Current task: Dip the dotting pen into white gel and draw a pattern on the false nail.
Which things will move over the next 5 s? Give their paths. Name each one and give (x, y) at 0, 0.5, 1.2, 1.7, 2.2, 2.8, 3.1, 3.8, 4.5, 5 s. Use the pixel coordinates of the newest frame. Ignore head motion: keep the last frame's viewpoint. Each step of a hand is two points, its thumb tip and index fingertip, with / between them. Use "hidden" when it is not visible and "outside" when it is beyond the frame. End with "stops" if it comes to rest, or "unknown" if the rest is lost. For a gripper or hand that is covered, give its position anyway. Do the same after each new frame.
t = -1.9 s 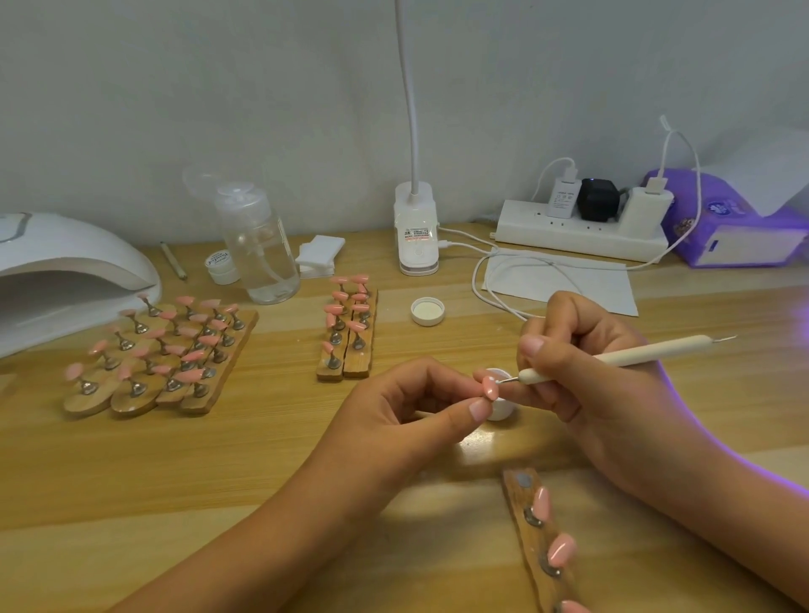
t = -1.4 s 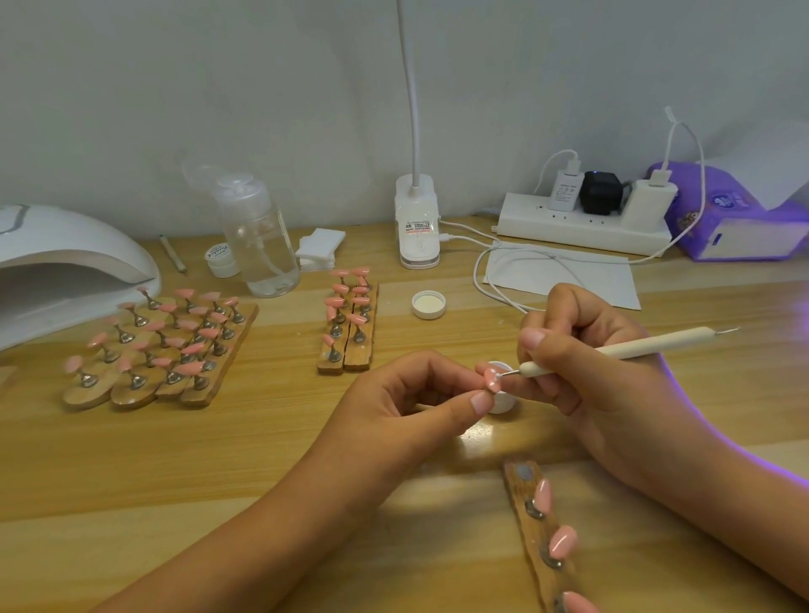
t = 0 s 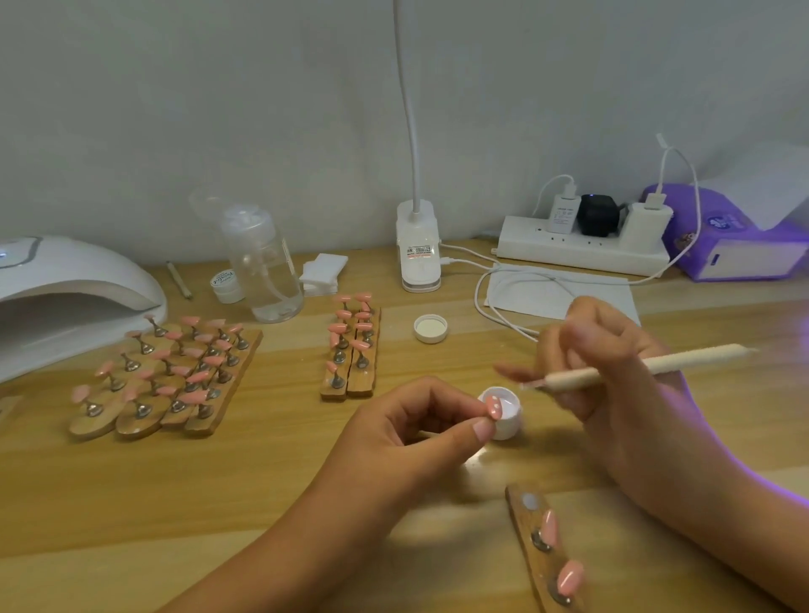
cream dotting pen: (642, 367) (555, 334) (562, 333) (627, 357) (612, 371) (608, 375) (605, 376) (607, 377) (608, 376) (619, 344)
pink false nail on metal stand: (493, 407) (463, 377) (458, 373) (488, 403) (488, 405) (489, 406) (488, 406) (487, 407) (489, 408) (493, 419)
left hand: (499, 433)/(497, 427) (468, 401)/(476, 386) (462, 397)/(473, 381) (497, 432)/(496, 424) (493, 431)/(497, 429) (495, 433)/(495, 431) (495, 433)/(494, 427) (494, 434)/(494, 428) (495, 437)/(494, 432) (510, 450)/(500, 426)
right hand: (557, 324)/(581, 364) (496, 358)/(499, 365) (501, 350)/(507, 359) (527, 367)/(567, 371) (522, 362)/(568, 387) (514, 368)/(564, 388) (505, 376)/(560, 389) (505, 377)/(561, 390) (528, 374)/(572, 388) (545, 330)/(590, 349)

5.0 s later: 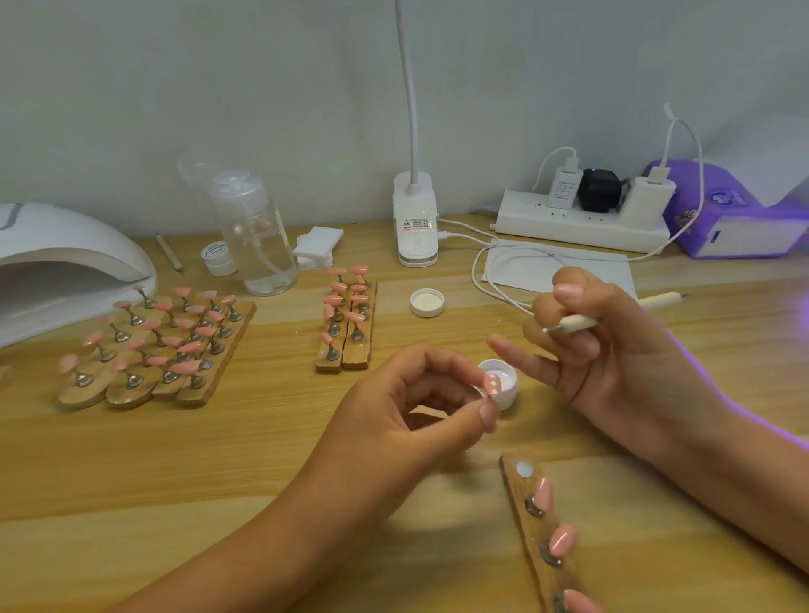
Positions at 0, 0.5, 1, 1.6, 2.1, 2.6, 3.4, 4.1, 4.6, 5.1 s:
cream dotting pen: (619, 312) (621, 302) (557, 279) (530, 301) (519, 309) (616, 280) (614, 343) (609, 345) stops
pink false nail on metal stand: (490, 386) (532, 452) stops
pink false nail on metal stand: (541, 495) (541, 495) (542, 495) (443, 361) (447, 344) (462, 352) (492, 387) stops
left hand: (506, 417)/(496, 394) (549, 471)/(547, 457) (546, 508)/(546, 499) (461, 384)/(466, 379) (456, 366)/(462, 355) (467, 373)/(474, 361) (497, 408)/(496, 405) stops
right hand: (544, 299)/(589, 319) (559, 262)/(588, 302) (510, 313)/(499, 310) (494, 334)/(488, 339) (487, 346)/(488, 355) (537, 293)/(555, 290) (503, 339)/(556, 353) (508, 339)/(556, 355) (503, 347)/(556, 353) (508, 338)/(555, 354)

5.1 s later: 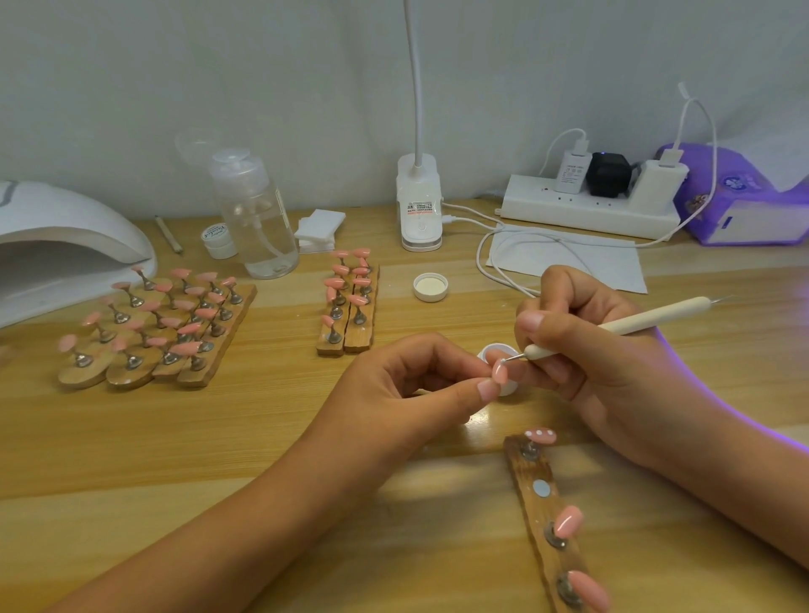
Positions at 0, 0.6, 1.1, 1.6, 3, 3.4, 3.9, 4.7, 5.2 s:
cream dotting pen: (618, 327) (619, 328) (616, 329) (614, 321) (602, 255) (651, 307) (630, 320) (617, 330) (616, 331)
pink false nail on metal stand: (499, 373) (498, 373) (499, 374) (499, 375) (476, 342) (482, 353) (491, 359) stops
left hand: (502, 393)/(504, 391) (501, 393)/(501, 393) (502, 392)/(501, 394) (504, 393)/(501, 393) (481, 362)/(492, 348) (498, 369)/(498, 362) (507, 376)/(496, 377) (492, 384)/(496, 377) (492, 383)/(495, 380)
right hand: (515, 320)/(564, 337) (518, 330)/(563, 336) (508, 336)/(561, 340) (537, 308)/(576, 332) (545, 273)/(540, 279) (545, 285)/(583, 289) (529, 308)/(577, 328) (521, 323)/(561, 338) (526, 326)/(559, 339)

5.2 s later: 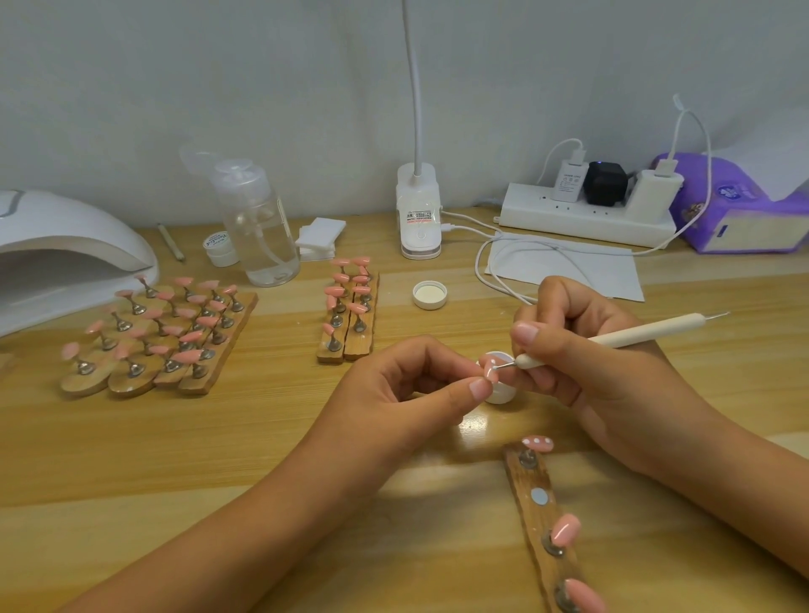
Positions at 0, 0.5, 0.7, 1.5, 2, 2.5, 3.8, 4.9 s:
cream dotting pen: (611, 340) (613, 339) (611, 339) (644, 310) (554, 300) (598, 275) (614, 340) (612, 343)
pink false nail on metal stand: (489, 372) (490, 371) (490, 369) (486, 361) (472, 346) (471, 348) (486, 365) (485, 366)
left hand: (490, 391)/(493, 388) (489, 391)/(492, 385) (492, 392)/(491, 387) (498, 381)/(494, 377) (476, 367)/(486, 351) (478, 370)/(488, 354) (487, 385)/(494, 379) (489, 387)/(491, 384)
right hand: (523, 335)/(555, 348) (520, 339)/(556, 349) (513, 338)/(558, 350) (571, 287)/(572, 300) (503, 311)/(505, 346) (553, 279)/(528, 303) (505, 340)/(565, 349) (518, 333)/(564, 351)

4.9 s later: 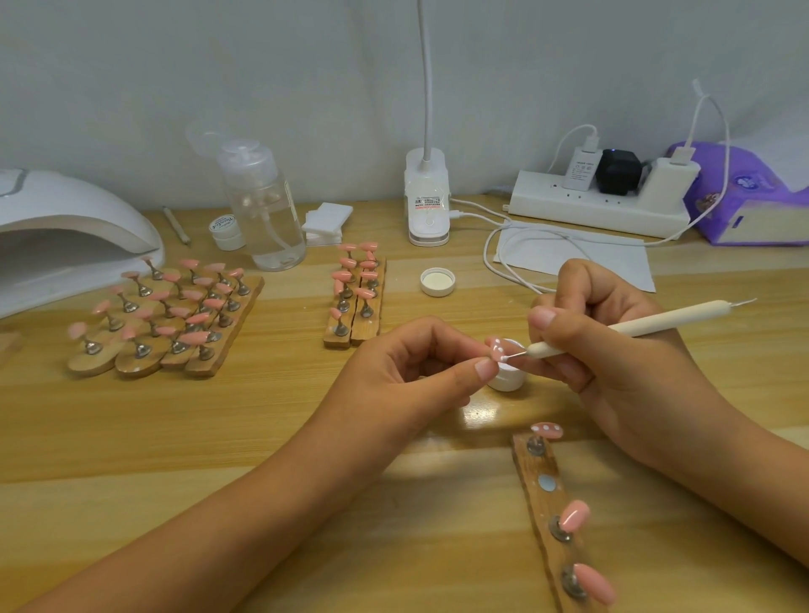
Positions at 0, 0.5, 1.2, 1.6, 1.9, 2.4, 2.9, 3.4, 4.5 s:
cream dotting pen: (628, 330) (631, 334) (656, 289) (663, 287) (618, 227) (544, 282) (595, 250) (652, 315) (631, 323)
pink false nail on metal stand: (497, 351) (497, 351) (556, 462) stops
pink false nail on metal stand: (573, 517) (573, 517) (573, 517) (573, 517) (583, 514) (511, 365) (467, 317) (501, 347) (510, 367)
left hand: (499, 372)/(502, 369) (494, 373)/(494, 371) (564, 472)/(551, 467) (549, 476)/(538, 475) (585, 527)/(591, 511) (499, 379)/(529, 372) (477, 344)/(486, 323) (503, 373)/(514, 356) (518, 393)/(520, 386)
right hand: (531, 318)/(577, 337) (540, 327)/(587, 342) (577, 252)/(620, 289) (586, 227)/(604, 271) (565, 248)/(545, 244) (507, 311)/(505, 318) (543, 274)/(533, 283) (552, 289)/(595, 312) (525, 317)/(581, 331)

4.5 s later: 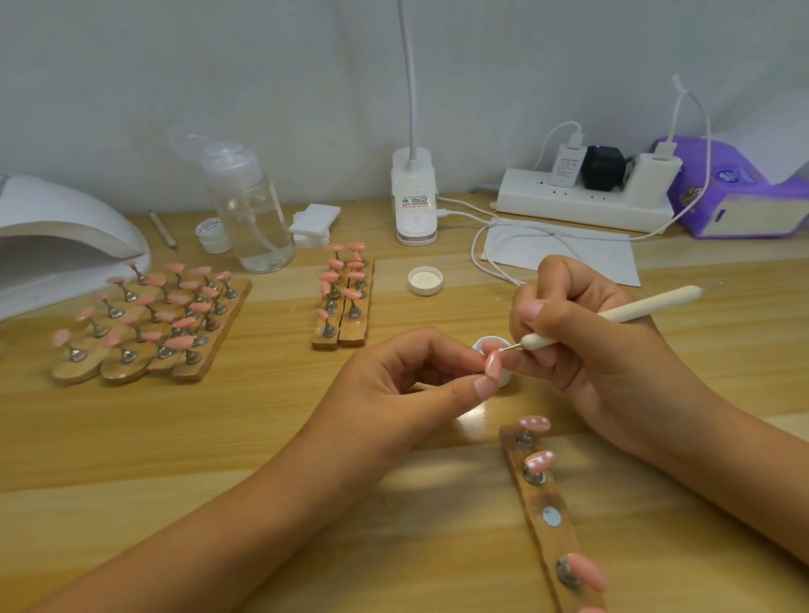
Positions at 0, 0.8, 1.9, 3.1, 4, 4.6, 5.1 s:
cream dotting pen: (611, 317) (610, 318) (618, 296) (607, 305) (554, 297) (627, 320) (620, 320)
pink false nail on metal stand: (493, 364) (491, 365) (478, 355) (473, 335) (467, 331) (482, 349) (490, 357)
left hand: (502, 390)/(503, 383) (502, 387)/(505, 382) (498, 372)/(501, 359) (483, 366)/(490, 351) (474, 351)/(485, 335) (489, 368)/(495, 359) (493, 385)/(497, 378)
right hand: (508, 314)/(562, 327) (508, 318)/(558, 325) (540, 258)/(565, 297) (511, 290)/(547, 319) (479, 290)/(516, 323) (506, 305)/(559, 328) (503, 313)/(555, 338)

